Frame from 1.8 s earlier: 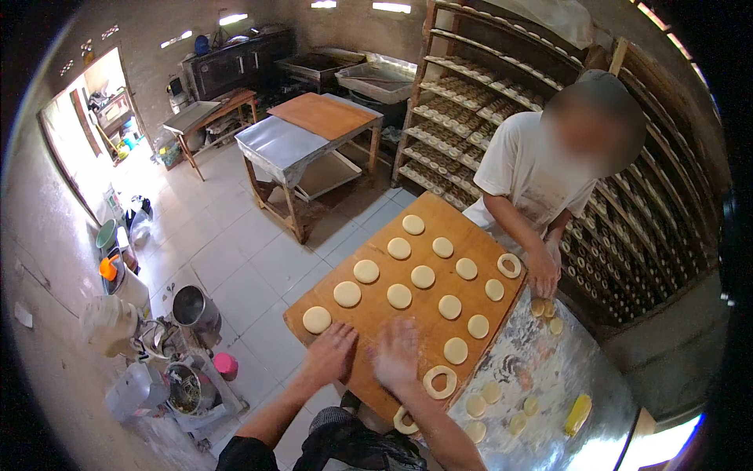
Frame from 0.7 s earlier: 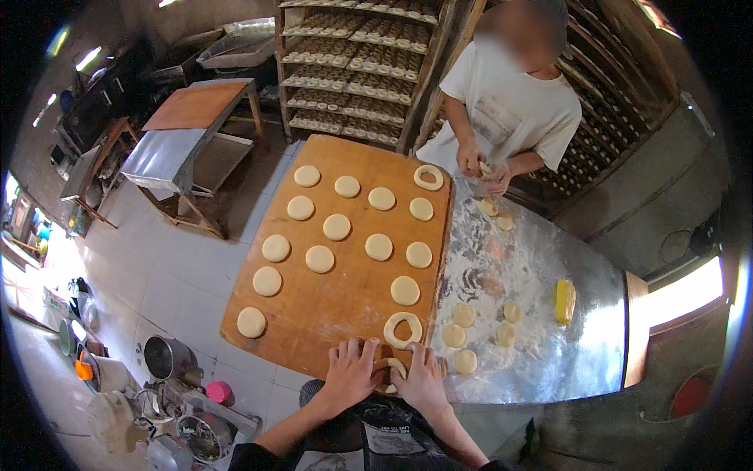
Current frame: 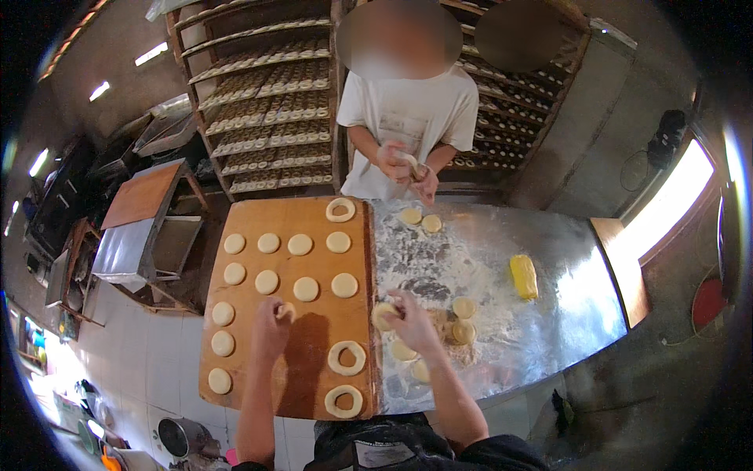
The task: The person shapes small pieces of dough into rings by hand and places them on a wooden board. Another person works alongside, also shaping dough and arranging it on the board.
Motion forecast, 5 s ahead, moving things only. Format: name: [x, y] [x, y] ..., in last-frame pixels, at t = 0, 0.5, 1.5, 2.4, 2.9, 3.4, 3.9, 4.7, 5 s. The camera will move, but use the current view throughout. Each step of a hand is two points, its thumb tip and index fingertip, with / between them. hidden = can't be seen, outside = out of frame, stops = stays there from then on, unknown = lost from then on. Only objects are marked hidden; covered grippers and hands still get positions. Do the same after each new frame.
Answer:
dough piece: [285, 312] [430, 308] hidden hidden hidden hidden hidden [408, 328] [419, 326]
dough piece: [385, 316] [452, 312] [447, 317] [356, 345] [350, 335] [365, 320] [346, 314] stops
left hand: [286, 313]/[279, 306] [430, 312]/[432, 300] [446, 326]/[437, 318] [356, 339]/[352, 330] [344, 317]/[346, 319] [348, 300]/[347, 297] [336, 289]/[323, 266] [388, 327]/[376, 309] [417, 335]/[405, 326]
right hand: [386, 316]/[390, 294] [455, 311]/[457, 302] [445, 324]/[449, 288] [386, 323]/[359, 315] [370, 321]/[345, 306] [382, 297]/[367, 286] [362, 289]/[388, 268] [417, 329]/[420, 317] [420, 331]/[427, 316]

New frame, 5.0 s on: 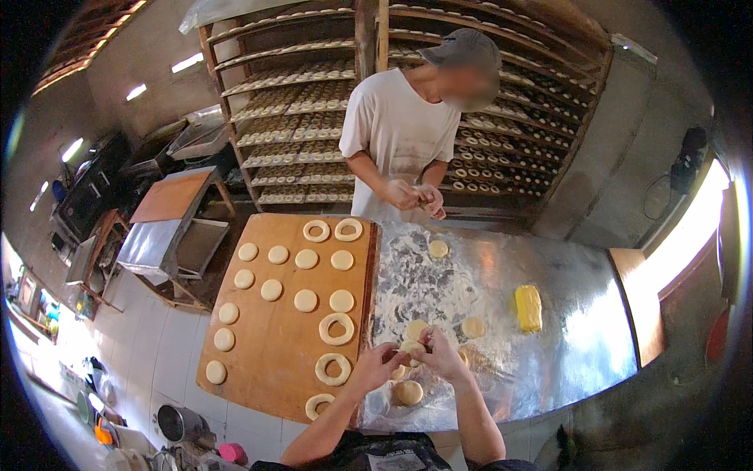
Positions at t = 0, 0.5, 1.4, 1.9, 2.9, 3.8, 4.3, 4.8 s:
dough piece: [412, 349] [405, 355] [333, 395] [298, 388] [284, 399] stops
dough piece: [408, 392] [408, 392] [408, 392] [408, 392] [408, 392] [413, 391] [407, 381] [380, 392]
left hand: [405, 357]/[396, 347] [401, 361]/[401, 347] [315, 377]/[317, 374] [288, 374]/[291, 369] [286, 395]/[269, 367] [408, 399]/[397, 389] [400, 378]/[397, 363] [376, 383]/[372, 372]
right hand: [410, 353]/[420, 339] [403, 350]/[407, 317] [351, 369]/[330, 355] [297, 377]/[295, 356] [295, 391]/[300, 359] [416, 399]/[429, 380] [415, 385]/[410, 362] [404, 382]/[378, 363]

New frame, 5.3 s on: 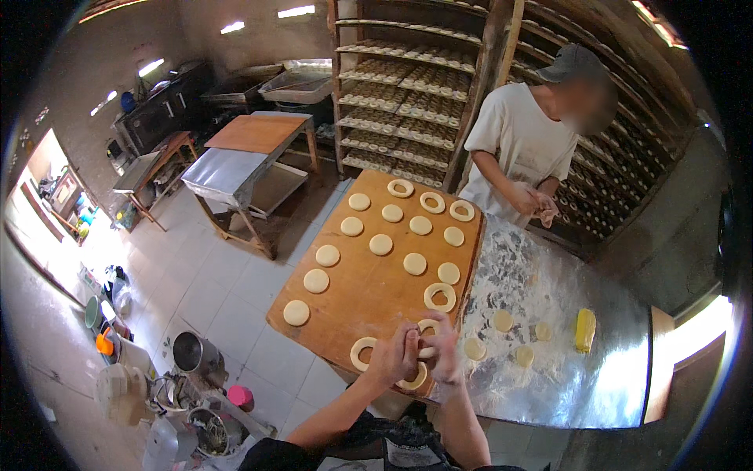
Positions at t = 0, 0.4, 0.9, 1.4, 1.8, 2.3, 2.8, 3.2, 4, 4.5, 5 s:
dough piece: [425, 351] [404, 325] [393, 318] stops
dough piece: [474, 349] [474, 349] [474, 349] [472, 350] [501, 348] [514, 338] [511, 344] [477, 322] [418, 279] [402, 285] [401, 285]
left hand: [417, 335]/[414, 334] [399, 314]/[396, 312] [392, 306]/[382, 279] [417, 315]/[413, 294] [496, 353]/[487, 344] [495, 335]/[500, 314] [500, 333]/[495, 321] [469, 319]/[464, 307] [417, 265]/[411, 268] [399, 287]/[393, 259] [421, 267]/[420, 258]
right hand: [438, 339]/[420, 324] [426, 316]/[411, 296] [400, 313]/[423, 286] [472, 348]/[484, 339] [495, 355]/[510, 345] [512, 347]/[506, 323] [527, 336]/[498, 315] [492, 310]/[471, 303] [432, 260]/[424, 254] [406, 291]/[427, 263] [439, 276]/[447, 270]

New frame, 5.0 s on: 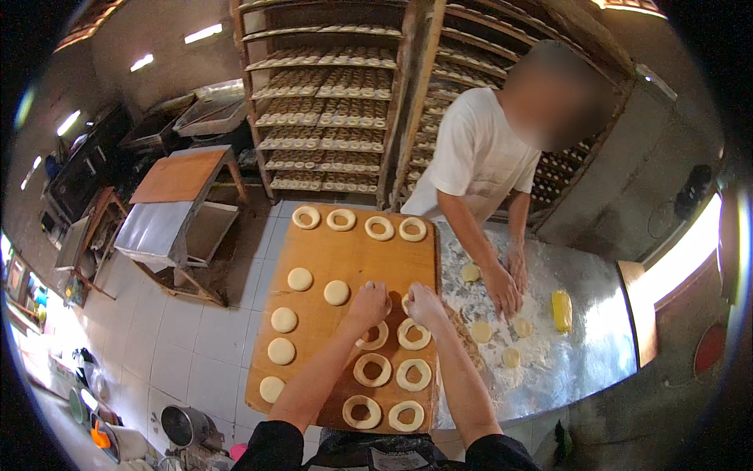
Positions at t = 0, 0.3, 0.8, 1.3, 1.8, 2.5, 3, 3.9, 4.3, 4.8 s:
dough piece: [381, 303] [434, 297] [465, 359] stops
dough piece: [412, 304] [471, 322] [482, 341] [492, 360] stops
dough piece: [272, 390] [272, 390] [272, 390] [277, 383] [402, 383] [524, 349] stops
dough piece: [281, 351] [281, 351] [281, 351] [281, 349] [459, 357] [548, 351] [556, 353] [472, 370] [399, 392] [334, 423]
left hand: [383, 300]/[380, 291] [432, 302]/[434, 290] [412, 352]/[410, 340] [279, 383]/[271, 378] [398, 392]/[403, 381] [522, 349]/[521, 342] [538, 362]/[529, 357] [460, 358]/[446, 348] [398, 384]/[399, 377] [336, 390]/[335, 384]
right hand: [405, 304]/[411, 294] [461, 320]/[470, 308] [470, 352]/[476, 336] [281, 343]/[295, 337] [452, 359]/[454, 346] [530, 366]/[535, 349] [541, 362]/[545, 345] [482, 344]/[470, 329] [422, 358]/[402, 340] [357, 410]/[334, 382]

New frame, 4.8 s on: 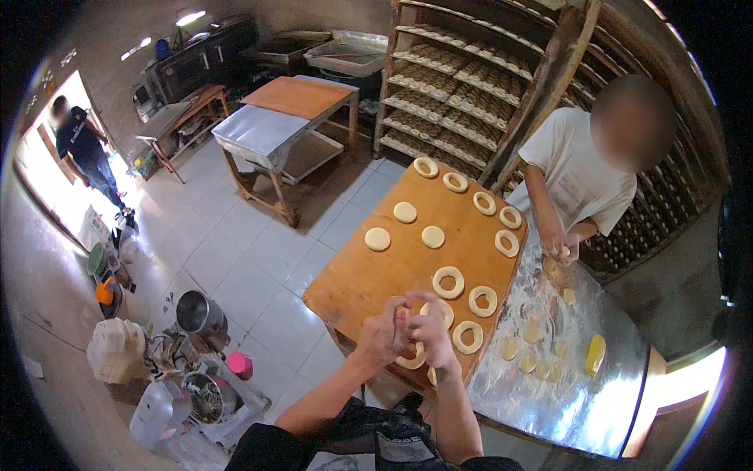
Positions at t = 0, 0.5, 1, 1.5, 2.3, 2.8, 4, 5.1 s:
dough piece: [411, 327] [408, 326] [375, 323] stops
dough piece: [562, 350] [562, 350] [562, 350] [562, 350] [562, 350] hidden [555, 374] [559, 360]
left hand: [407, 312]/[406, 308] [397, 299]/[393, 296] [374, 326]/[363, 292] [355, 323]/[349, 292] [510, 380]/[515, 371] [505, 379]/[510, 370] [541, 378]/[535, 372] [544, 362]/[544, 351]
right hand: [424, 332]/[412, 302] [414, 300]/[411, 287] [382, 325]/[397, 289] [372, 317]/[385, 289] [550, 360]/[564, 350] [536, 330]/[539, 314] [549, 378]/[558, 363] [569, 359]/[545, 348]

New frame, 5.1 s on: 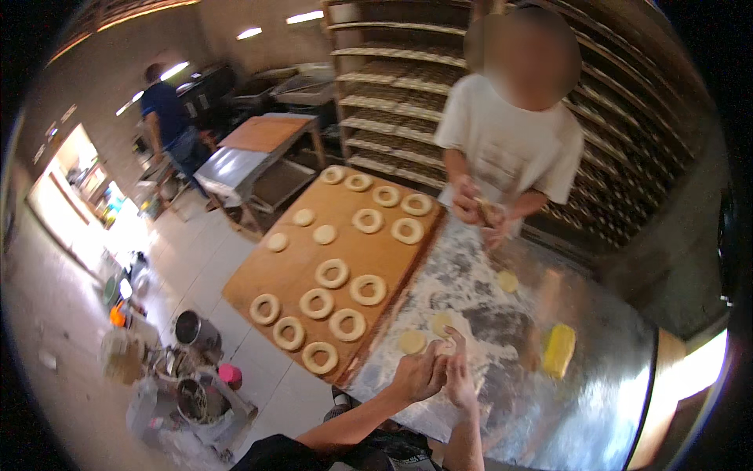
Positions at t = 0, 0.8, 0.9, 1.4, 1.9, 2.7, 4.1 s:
dough piece: [411, 341] [411, 341] [411, 341] [411, 341] [413, 344] [417, 348] [334, 314]
dough piece: [445, 353] [269, 300] [255, 294] [248, 292] [245, 290] stops
left hand: [442, 357]/[442, 344] [268, 291]/[268, 287] [264, 286]/[264, 284] [246, 262]/[241, 258] [251, 291]/[246, 271] [406, 347]/[405, 340] [334, 302]/[337, 302]
right hand: [472, 354]/[450, 341] [275, 292]/[276, 279] [266, 284]/[281, 268] [259, 263]/[276, 262] [260, 290]/[272, 267] [417, 352]/[434, 342] [346, 311]/[334, 288]

